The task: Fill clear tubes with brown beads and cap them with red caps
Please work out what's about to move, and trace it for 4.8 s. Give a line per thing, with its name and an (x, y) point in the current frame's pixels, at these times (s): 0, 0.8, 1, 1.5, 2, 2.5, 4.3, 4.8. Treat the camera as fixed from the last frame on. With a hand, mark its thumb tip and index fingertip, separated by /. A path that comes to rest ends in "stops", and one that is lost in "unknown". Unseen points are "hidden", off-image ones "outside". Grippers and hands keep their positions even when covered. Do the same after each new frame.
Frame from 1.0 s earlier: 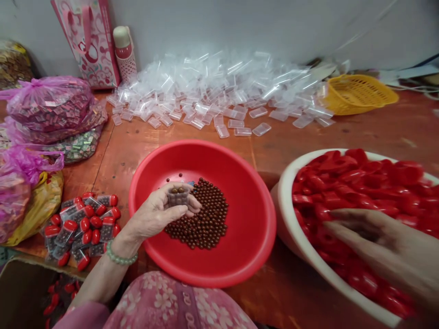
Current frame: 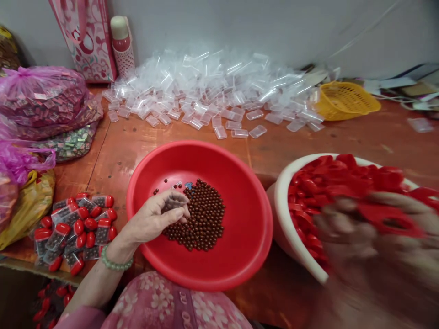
clear plastic tube: (174, 205) (167, 201) (168, 204) (165, 207) (170, 209) (169, 210) (155, 210) hidden
red plastic cap: (390, 220) (201, 210) (198, 215) (195, 218) (176, 196) (173, 199) hidden hidden
left hand: (190, 211)/(188, 204) (188, 209)/(180, 198) (192, 215)/(183, 204) (187, 221)/(181, 205) (186, 219)/(192, 208) (185, 217)/(184, 216) (149, 192)/(154, 188) unknown
right hand: (367, 221)/(363, 198) (205, 214)/(207, 207) (199, 221)/(202, 220) (189, 226)/(183, 219) (172, 197)/(180, 197) (172, 197)/(181, 198) (156, 214)/(149, 187) (186, 125)/(188, 123)

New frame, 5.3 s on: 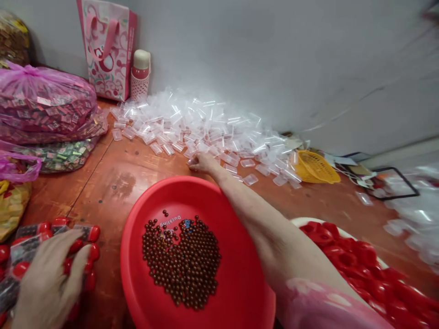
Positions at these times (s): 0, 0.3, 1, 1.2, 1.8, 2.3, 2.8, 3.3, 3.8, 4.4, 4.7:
red plastic basin: (195, 260) (200, 261) (206, 261) (197, 260) (201, 253) (198, 271) stops
clear plastic tube: (193, 161) (197, 154) (181, 209) (176, 227) (157, 294) (179, 287) (193, 281) (182, 279) (180, 280) (194, 296) (192, 293)
right hand: (188, 165)/(191, 161) (193, 162)/(194, 151) (215, 227)/(211, 228) (208, 240)/(207, 242) (170, 315)/(153, 308) (185, 308)/(166, 284) (201, 305)/(186, 276) (197, 304)/(201, 288) (204, 315)/(213, 309) (308, 285)/(300, 279) (316, 290)/(312, 287)

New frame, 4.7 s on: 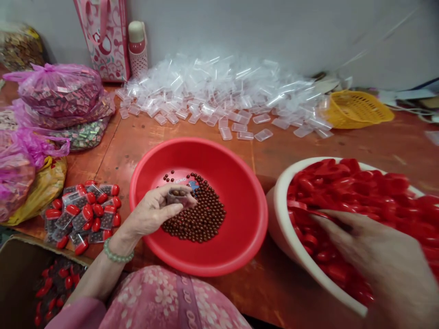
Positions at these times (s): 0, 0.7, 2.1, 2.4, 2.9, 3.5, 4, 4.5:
clear plastic tube: (178, 196) (176, 198) (164, 199) (164, 196) (163, 201) (166, 197) (164, 192) (165, 193)
red plastic cap: (309, 213) (211, 200) (170, 203) (191, 182) (166, 185) (176, 186) (182, 179) (167, 179)
left hand: (187, 205)/(191, 191) (192, 212)/(190, 189) (186, 212)/(178, 195) (168, 208)/(178, 190) (162, 214)/(176, 200) (170, 209)/(180, 199) (169, 199)/(176, 186) (164, 194)/(173, 189)
right hand: (315, 215)/(316, 216) (222, 206)/(226, 204) (176, 205)/(163, 186) (191, 184)/(191, 173) (169, 185)/(163, 179) (178, 187)/(171, 185) (185, 180)/(178, 174) (170, 180)/(168, 175)

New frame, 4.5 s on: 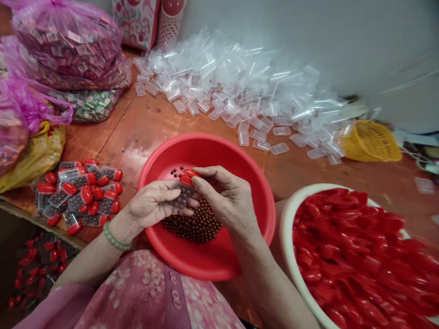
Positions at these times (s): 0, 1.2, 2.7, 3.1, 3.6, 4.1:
clear plastic tube: (185, 193) (184, 187) (179, 187) (173, 189) (181, 195) (167, 194)
red plastic cap: (189, 177) (188, 176) (183, 176) (176, 176) (181, 181) (167, 182)
left hand: (183, 194)/(194, 189) (195, 189)/(203, 184) (191, 182)/(198, 183) (174, 161)/(189, 177) (177, 170)/(190, 177) (169, 192)/(167, 168)
right hand: (193, 179)/(190, 173) (192, 177)/(193, 176) (171, 195)/(184, 175) (169, 198)/(176, 167) (171, 201)/(179, 169) unknown

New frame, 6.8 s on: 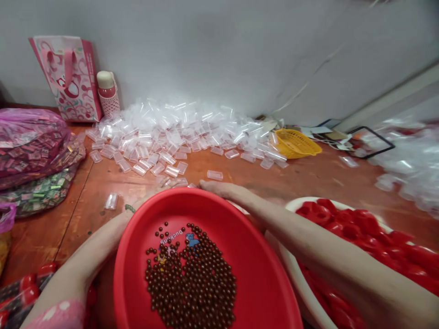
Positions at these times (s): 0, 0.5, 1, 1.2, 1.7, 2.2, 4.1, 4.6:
red plastic basin: (204, 272) (204, 272) (204, 272) (204, 272) (204, 272) (205, 295) (197, 263) (209, 325)
clear plastic tube: hidden hidden hidden hidden (178, 205) (193, 226) outside (190, 298)

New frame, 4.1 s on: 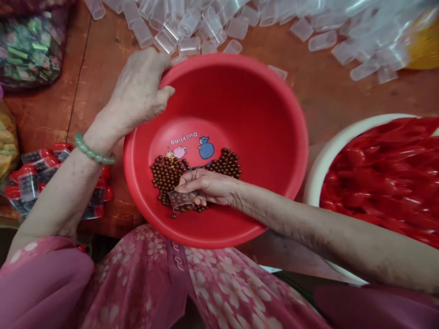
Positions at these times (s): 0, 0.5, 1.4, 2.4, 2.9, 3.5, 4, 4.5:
red plastic basin: (216, 151) (234, 183) stops
clear plastic tube: (181, 198) (203, 174) (210, 128) (224, 130) (192, 139) (186, 129) (209, 138) (221, 150)
red plastic cap: hidden hidden hidden outside (214, 159) (213, 156) (244, 155) (267, 121)
left hand: (171, 94)/(168, 93) (212, 186)/(247, 154) (246, 156)/(240, 136) (264, 159)/(245, 125) (233, 150)/(210, 140) (232, 139)/(201, 139) (264, 131)/(229, 146) (258, 176)/(237, 162)
right hand: (173, 193)/(183, 192) (193, 158)/(192, 160) (321, 187)/(317, 185) outside (210, 175)/(198, 150) (223, 170)/(214, 148) (244, 170)/(262, 145) (278, 123)/(264, 100)

